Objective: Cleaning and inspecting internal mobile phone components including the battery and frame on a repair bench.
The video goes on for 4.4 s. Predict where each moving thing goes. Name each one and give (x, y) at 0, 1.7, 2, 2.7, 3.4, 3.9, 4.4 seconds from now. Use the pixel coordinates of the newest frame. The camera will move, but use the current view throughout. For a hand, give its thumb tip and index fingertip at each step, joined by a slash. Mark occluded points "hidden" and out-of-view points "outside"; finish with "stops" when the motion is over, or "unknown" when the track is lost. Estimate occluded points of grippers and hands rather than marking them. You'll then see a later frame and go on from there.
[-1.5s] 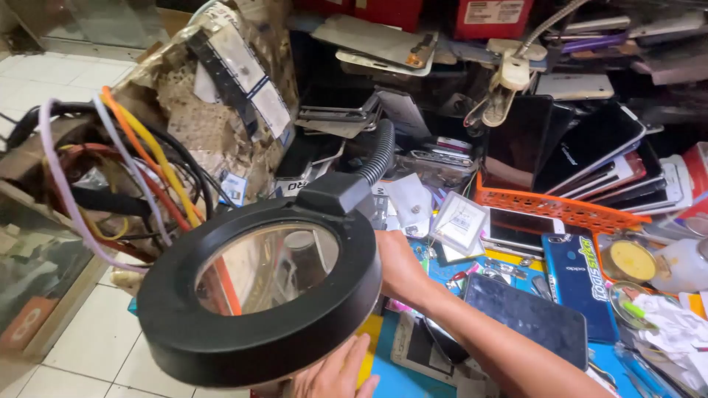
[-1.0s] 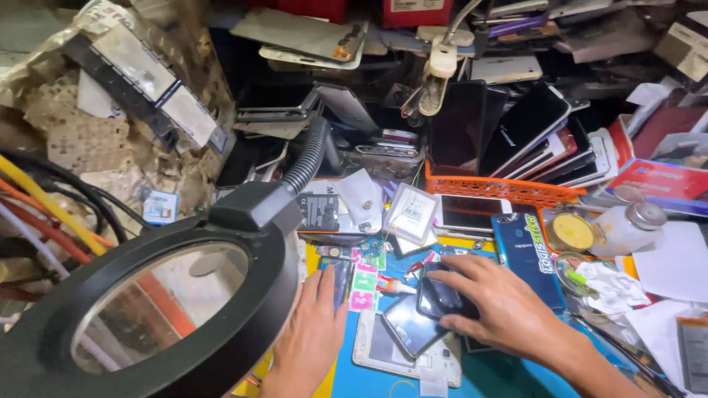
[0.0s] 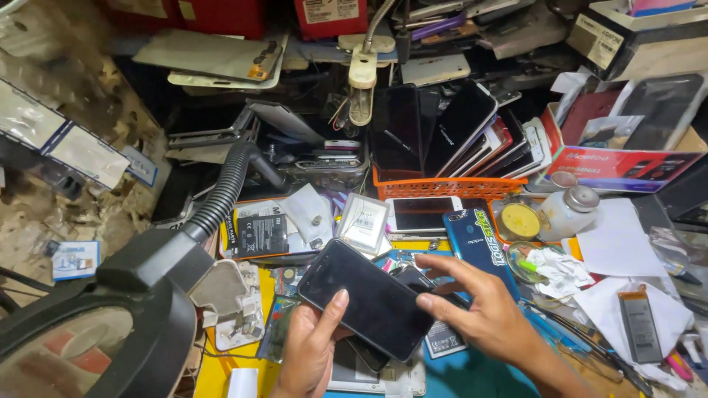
large black smartphone: (365, 298) (216, 276) (228, 274) (231, 292) stops
black battery in yellow-edged packet: (260, 234) (260, 234) (260, 234) (260, 234) (258, 226) (294, 222) (332, 231)
right hand: (423, 301)/(416, 262) (212, 278)/(209, 255) (219, 274)/(224, 248) (290, 227)/(287, 203) (282, 209)/(280, 210) (311, 195)/(306, 203) (347, 236)/(352, 222)

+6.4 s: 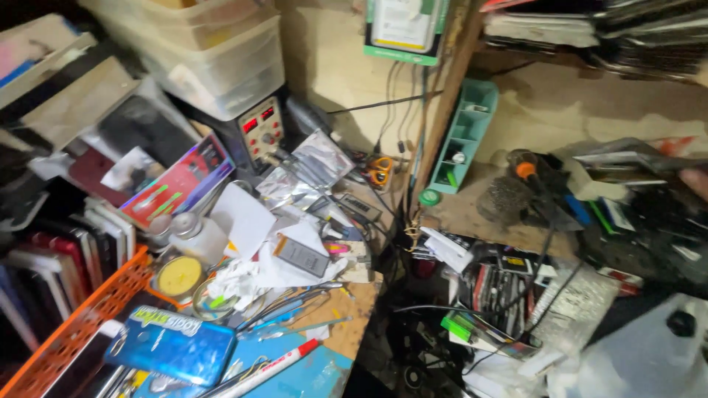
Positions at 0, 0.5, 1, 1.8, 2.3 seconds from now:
slim battery with orange end: (302, 255) (302, 255) (287, 288) outside outside
white paper sheet: (243, 219) (243, 219) (243, 219) (251, 289) (198, 337)
crumpled white tissue: (285, 263) (285, 263) (285, 263) (285, 263) (253, 247)
right hand: (670, 167)/(665, 161) (405, 311)/(400, 286) (285, 313)/(280, 275) (264, 271)/(257, 263) (265, 236)/(268, 229)

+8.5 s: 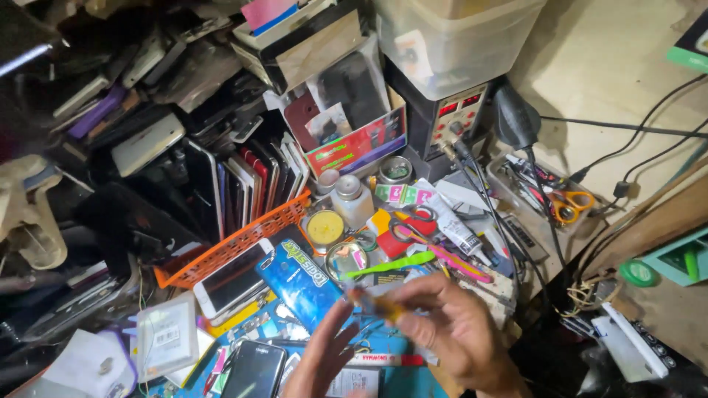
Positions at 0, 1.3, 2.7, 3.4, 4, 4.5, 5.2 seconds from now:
white glue tube: (451, 224) hidden (355, 283) (356, 281) (338, 287) (343, 290) (354, 292)
green and pink sticker strip: (403, 196) (403, 196) (399, 203) (408, 204) (341, 246) (352, 256) (362, 260)
white and blue wipe sachet: hidden hidden hidden (424, 241) (423, 284) (409, 302) (409, 302)
left hand: (385, 351)/(364, 287) (400, 240)/(407, 267) (362, 252)/(366, 251) (376, 255)/(371, 249) (338, 251)/(334, 242) (339, 248)/(339, 234) (348, 253)/(364, 258)
right hand: (401, 317)/(394, 301) (413, 238)/(413, 218) (420, 207)/(415, 198) (426, 217)/(421, 203) (424, 274)/(414, 250) (406, 278)/(401, 255) (376, 282)/(368, 253)

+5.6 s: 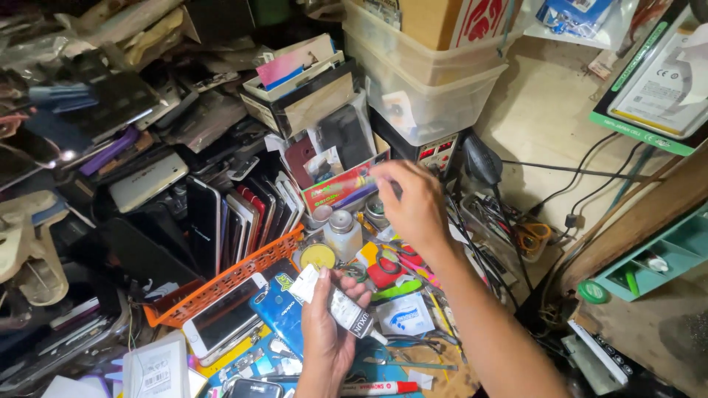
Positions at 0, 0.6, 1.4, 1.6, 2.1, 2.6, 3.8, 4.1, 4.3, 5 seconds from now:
white glue tube: (335, 303) (336, 298) (535, 169) (520, 180) (489, 213) (485, 213) hidden hidden hidden hidden
pink toothbrush: (415, 265) (415, 265) (415, 265) (415, 265) (415, 265) (415, 265) (413, 272) (427, 255) (420, 285) (440, 305)
small thin metal tool: hidden hidden hidden hidden hidden hidden (356, 275) (381, 289) (377, 285) (363, 272)
left hand: (325, 269)/(339, 273) (319, 270)/(337, 263) (378, 273)/(395, 270) (385, 276)/(395, 272) (379, 278)/(387, 276) (387, 276)/(397, 274) (369, 270)/(377, 279) (399, 296)/(391, 299) (413, 326)/(392, 301) (343, 298)/(333, 284)
right hand: (379, 180)/(372, 176) (348, 247)/(346, 222) (519, 186)/(532, 174) (515, 197)/(522, 180) (513, 208)/(501, 210) (493, 217)/(490, 214) (430, 288)/(425, 275) (440, 269)/(436, 263) (431, 288)/(426, 283) (448, 312)/(446, 304)

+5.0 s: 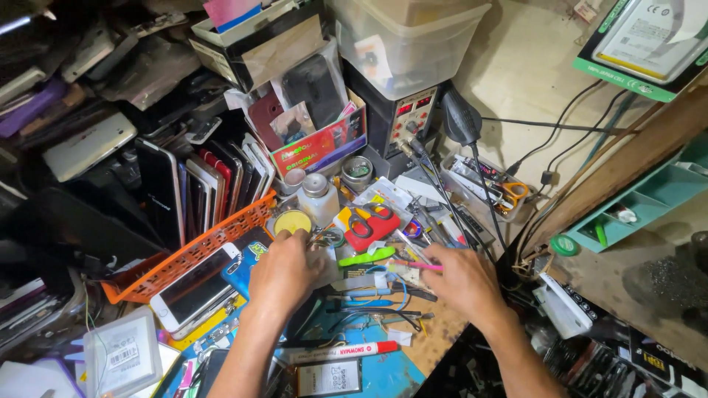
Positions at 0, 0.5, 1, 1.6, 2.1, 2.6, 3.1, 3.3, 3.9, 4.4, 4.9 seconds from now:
pink toothbrush: (418, 265) (344, 191) (416, 172) (489, 141) (497, 152) (498, 152) (472, 161) (489, 174) stops
small dark-handled scissors: (367, 218) (364, 226) (412, 152) hidden hidden hidden hidden hidden hidden hidden hidden
flat red case: (372, 229) (372, 229) (372, 229) (372, 229) (372, 229) (372, 229) (372, 229) (380, 223) (362, 250) (368, 295) (368, 295)
yellow card: (344, 219) (344, 219) (344, 219) (344, 219) (344, 219) (344, 219) (344, 219) (344, 219) (364, 217) (376, 180) (368, 209)
silver plastic pouch: (385, 196) (385, 196) (385, 196) (385, 196) (385, 196) (385, 196) (385, 196) (385, 196) (365, 201) (384, 233) (311, 259)
small thin metal tool: (339, 236) (329, 227) (327, 225) (330, 228) (339, 229) (340, 232) (346, 238) (342, 235) (331, 227) (331, 218) (280, 236)
left hand: (320, 263)/(309, 251) (338, 247)/(329, 243) (336, 240)/(329, 241) (343, 238)/(336, 238) (355, 238)/(342, 242) (358, 242)/(347, 245) (358, 248)/(346, 245) (365, 248)/(354, 225) (353, 282)/(339, 246) (371, 235)/(347, 221) (304, 235)/(307, 242)
right hand: (426, 272)/(424, 264) (343, 212)/(362, 202) (404, 200)/(413, 199) (476, 175)/(490, 166) (467, 186)/(498, 158) (485, 174)/(498, 177) (489, 174)/(476, 176) (504, 148)/(502, 142) (377, 221)/(373, 191) (384, 194)/(379, 201) (396, 222)/(366, 198)

